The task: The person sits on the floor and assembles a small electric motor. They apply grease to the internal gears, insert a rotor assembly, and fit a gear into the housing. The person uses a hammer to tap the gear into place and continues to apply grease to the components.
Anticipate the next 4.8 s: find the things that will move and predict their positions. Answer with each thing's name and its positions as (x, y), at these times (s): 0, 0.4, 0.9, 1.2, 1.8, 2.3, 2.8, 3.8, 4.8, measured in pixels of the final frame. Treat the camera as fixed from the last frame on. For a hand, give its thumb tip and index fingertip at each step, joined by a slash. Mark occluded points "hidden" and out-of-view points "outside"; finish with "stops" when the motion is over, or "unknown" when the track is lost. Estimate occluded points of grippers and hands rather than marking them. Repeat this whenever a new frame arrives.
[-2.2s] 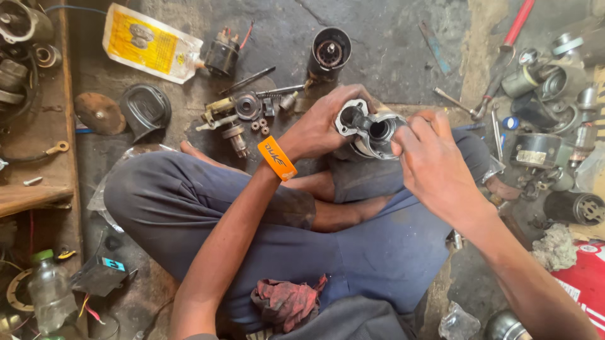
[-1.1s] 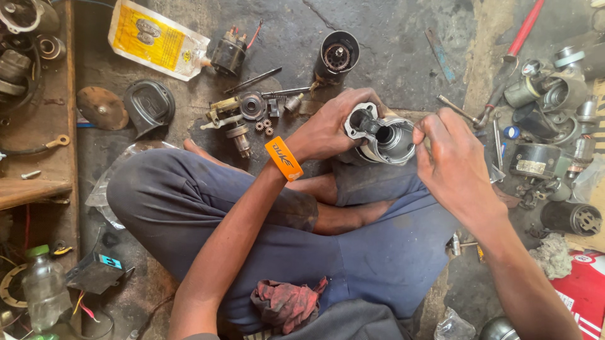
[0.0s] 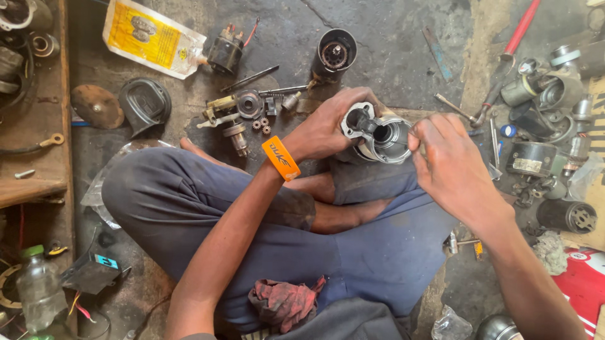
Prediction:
silver metal motor housing: (377, 134) (377, 134) (376, 134) (375, 133) (387, 142) (395, 147) (390, 146) (357, 151) (357, 151)
screwdriver with pale handle: (412, 135) hidden hidden hidden (509, 199) (506, 229) (488, 233) hidden hidden
yellow and white grease pouch: (152, 39) (152, 39) (152, 39) (152, 39) (152, 39) (152, 39) (152, 39) (152, 39) (168, 40)
left hand: (362, 138)/(373, 114) (364, 137)/(374, 114) (364, 136)/(373, 114) (364, 137)/(373, 115) (368, 142)/(376, 115) (371, 141)/(378, 117) (369, 147)/(372, 115) (159, 119)/(111, 104) (135, 5)/(131, 3)
right hand: (416, 152)/(416, 143) (416, 155)/(412, 144) (406, 144)/(407, 138) (406, 146)/(403, 139) (509, 188)/(523, 192) (501, 224)/(511, 221) (475, 224)/(481, 217) (462, 147)/(484, 136) (406, 209)/(411, 195)

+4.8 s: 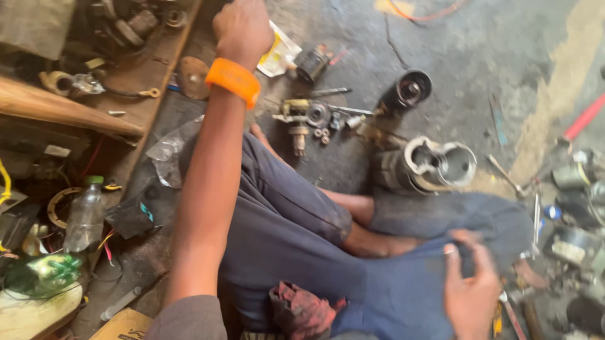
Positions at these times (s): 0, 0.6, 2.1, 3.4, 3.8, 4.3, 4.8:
yellow and white grease pouch: (278, 51) (235, 26) (372, 214) (353, 221) (342, 190) (273, 66) (263, 54)
pinion drive assembly with cream ring gear: (297, 123) (297, 123) (297, 123) (297, 123) (297, 123) (297, 123) (306, 136)
left hand: (261, 21)/(258, 20) (281, 25)/(284, 22) (376, 178)/(381, 170) (379, 195)/(381, 187) (358, 156)/(358, 146) (279, 19)/outside (317, 108)/(302, 96)
right hand: (448, 248)/(454, 236) (328, 237)/(328, 219) (392, 181)/(391, 168) (411, 199)/(414, 169) (437, 195)/(438, 163) (449, 199)/(440, 167) (422, 193)/(401, 158)

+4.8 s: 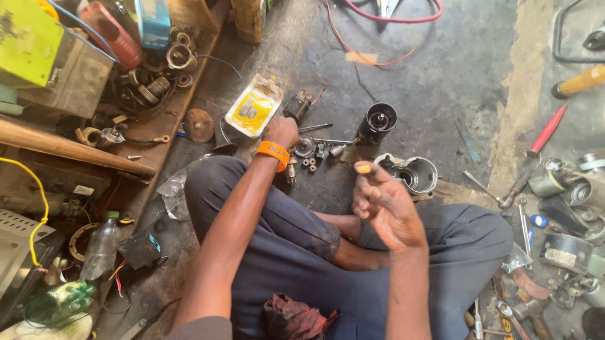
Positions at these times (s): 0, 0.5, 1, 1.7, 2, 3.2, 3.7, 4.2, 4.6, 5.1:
pinion drive assembly with cream ring gear: (291, 164) (287, 155) (289, 151) (295, 154) (294, 153) (305, 154) (302, 147) (301, 126) (313, 123) (316, 116)
left hand: (302, 142)/(289, 133) (305, 139)/(293, 128) (333, 145)/(315, 140) (338, 155)/(318, 145) (336, 155)/(317, 145) (327, 156)/(314, 147) (327, 153)/(312, 143) (321, 154)/(320, 137) (309, 169)/(336, 137) (307, 161)/(333, 124)
right hand: (377, 193)/(360, 168) (341, 174)/(330, 159) (346, 173)/(342, 150) (336, 175)/(330, 167) (335, 173)/(323, 169) (332, 176)/(320, 170) (343, 182)/(331, 166) (314, 183)/(321, 157) (320, 179)/(337, 149) (322, 180)/(340, 150)

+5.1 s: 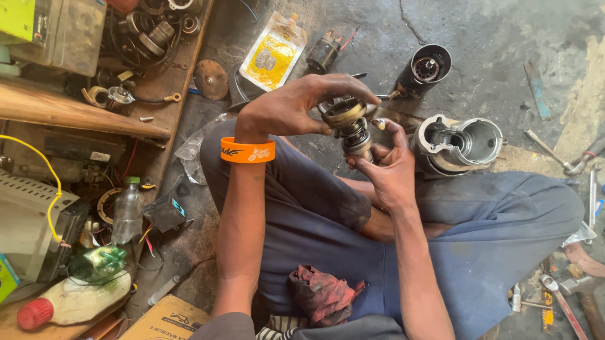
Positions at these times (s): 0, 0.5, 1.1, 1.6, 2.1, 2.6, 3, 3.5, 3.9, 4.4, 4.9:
pinion drive assembly with cream ring gear: (351, 127) (358, 126) (357, 128) (361, 128) (366, 127) (372, 135) (369, 129) (363, 134) (357, 139) (354, 148) (363, 153)
left hand: (336, 147)/(372, 99) (366, 119)/(354, 103) (349, 149)/(386, 111) (363, 136)/(386, 87) (356, 131)/(379, 95) (380, 111)/(386, 89) (378, 116)/(379, 88) (378, 111)/(376, 89) (373, 109)/(362, 93) (371, 116)/(359, 111) (380, 124)/(377, 117)
right hand: (353, 158)/(376, 121) (352, 149)/(384, 119) (355, 154)/(388, 118) (358, 150)/(398, 130) (361, 147)/(410, 136) (362, 145)/(420, 128) (377, 149)/(396, 104) (383, 141)/(366, 118) (373, 143)/(359, 128) (379, 162)/(361, 134) (399, 170)/(376, 137)

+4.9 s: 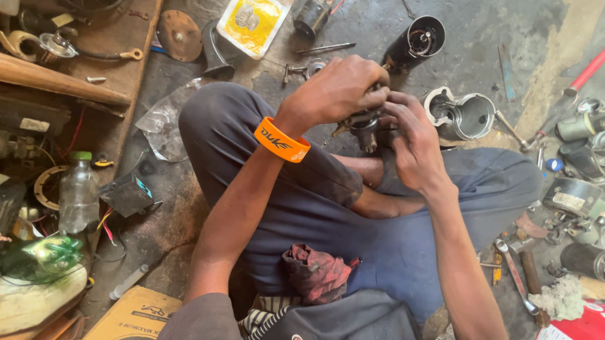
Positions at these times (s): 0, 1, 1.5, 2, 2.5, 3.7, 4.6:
pinion drive assembly with cream ring gear: (366, 123) (379, 132) (375, 130) (382, 135) (382, 134) (381, 128) (414, 149)
left hand: (386, 92)/(381, 84) (405, 115)/(412, 90) (403, 113)/(413, 85) (405, 114)/(411, 87) (403, 117)/(413, 85) (404, 120)/(420, 76) (406, 182)/(439, 108)
right hand: (403, 141)/(383, 106) (420, 142)/(410, 110) (412, 151)/(390, 128) (424, 151)/(393, 126) (420, 139)/(394, 119) (419, 169)/(417, 133) (406, 185)/(460, 168)

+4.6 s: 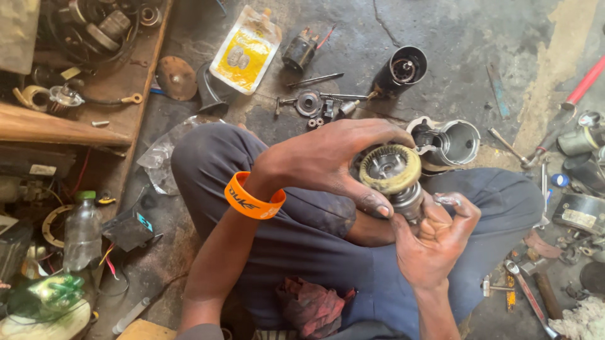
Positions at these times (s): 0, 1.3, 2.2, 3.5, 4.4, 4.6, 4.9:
pinion drive assembly with cream ring gear: (395, 181) (383, 168) (397, 178) (391, 170) (382, 170) stops
left hand: (384, 217)/(412, 144) (396, 177)/(414, 137) (393, 193)/(417, 151) (410, 167)/(413, 137) (405, 157)/(403, 136) (406, 155)/(402, 130) (403, 147)/(396, 130)
right hand: (393, 214)/(443, 197) (392, 199)/(399, 167) (421, 202)/(415, 160) (417, 204)/(404, 158) (415, 191)/(403, 155) (391, 193)/(393, 151) (413, 201)/(435, 170)

